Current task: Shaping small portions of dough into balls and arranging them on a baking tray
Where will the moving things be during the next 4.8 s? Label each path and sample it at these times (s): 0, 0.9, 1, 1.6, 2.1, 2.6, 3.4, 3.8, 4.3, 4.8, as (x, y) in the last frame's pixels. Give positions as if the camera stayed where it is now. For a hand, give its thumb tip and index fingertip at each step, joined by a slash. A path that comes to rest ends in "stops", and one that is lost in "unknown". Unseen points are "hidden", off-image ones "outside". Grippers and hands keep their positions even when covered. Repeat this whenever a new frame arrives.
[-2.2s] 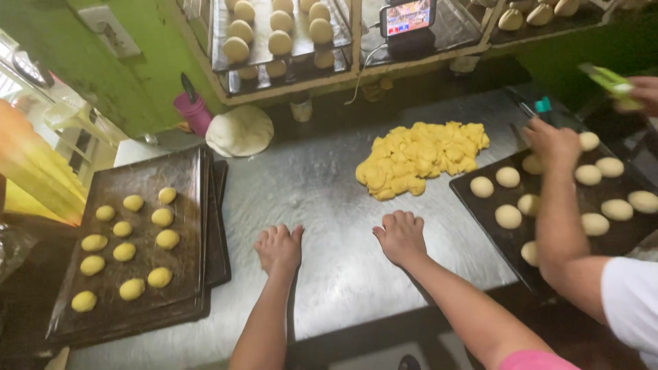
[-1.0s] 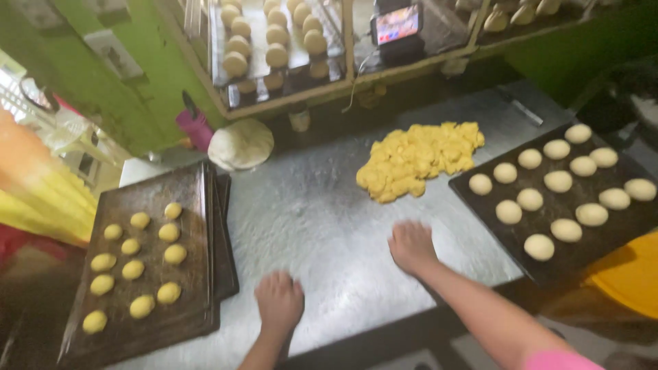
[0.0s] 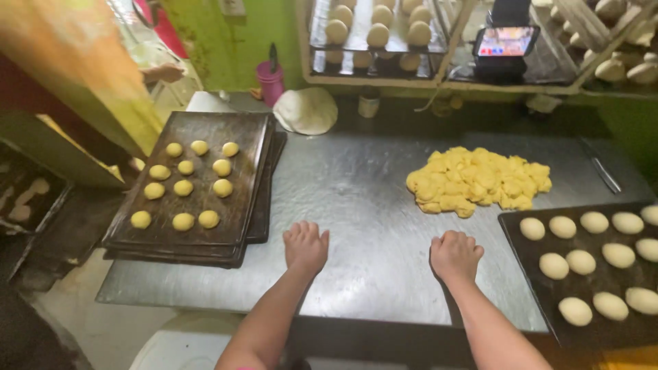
left hand: (328, 234)/(315, 238) (310, 260)/(309, 267) (312, 250)/(314, 255) (327, 233)/(321, 241) (327, 237)/(318, 240) (361, 232)/(348, 231) (390, 270)/(385, 218) (394, 255)/(367, 219) (399, 247)/(379, 215) (400, 241)/(381, 213)
right hand: (439, 240)/(443, 244) (450, 273)/(456, 279) (443, 258)/(452, 266) (443, 241)/(447, 257) (434, 244)/(445, 255) (395, 225)/(404, 235) (421, 214)/(432, 182) (495, 85)/(525, 64) (498, 55)/(520, 39) (501, 67)/(528, 56)

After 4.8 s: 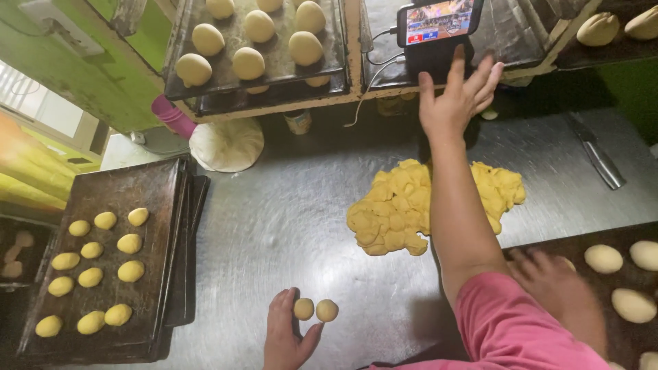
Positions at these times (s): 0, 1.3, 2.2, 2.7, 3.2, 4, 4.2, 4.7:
small yellow dough ball: (303, 308) (303, 308) (303, 308) (303, 308) hidden hidden hidden (128, 182)
small yellow dough ball: (327, 310) (327, 310) (327, 310) (327, 310) (325, 313) (68, 186) (81, 190) (84, 191)
left hand: (320, 323)/(295, 291) (320, 324)/(295, 293) (319, 319)/(297, 288) (322, 320)/(292, 283) (324, 322)/(322, 308) (72, 189)/(62, 194) (87, 201)/(65, 193) (131, 187)/(120, 174)
right hand: (424, 71)/(459, 48) (341, 235)/(346, 240) (382, 125)/(402, 81) (393, 93)/(410, 46) (349, 213)/(343, 189) (340, 316)/(356, 296) (339, 316)/(355, 296) (328, 318)/(340, 299)

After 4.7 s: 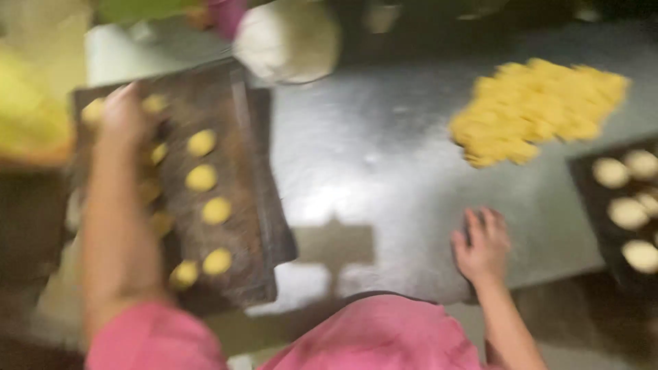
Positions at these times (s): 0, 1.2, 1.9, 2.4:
small yellow dough ball: (154, 104) (198, 107) stops
pile of yellow dough pieces: (535, 108) (536, 102) (506, 157) (499, 148)
left hand: (166, 111)/(144, 93) (560, 137)/(579, 70) (524, 191)/(562, 153) (552, 190)/(554, 134)
right hand: (457, 232)/(468, 212) (584, 127)/(602, 64) (562, 205)/(569, 153) (530, 172)/(573, 137)

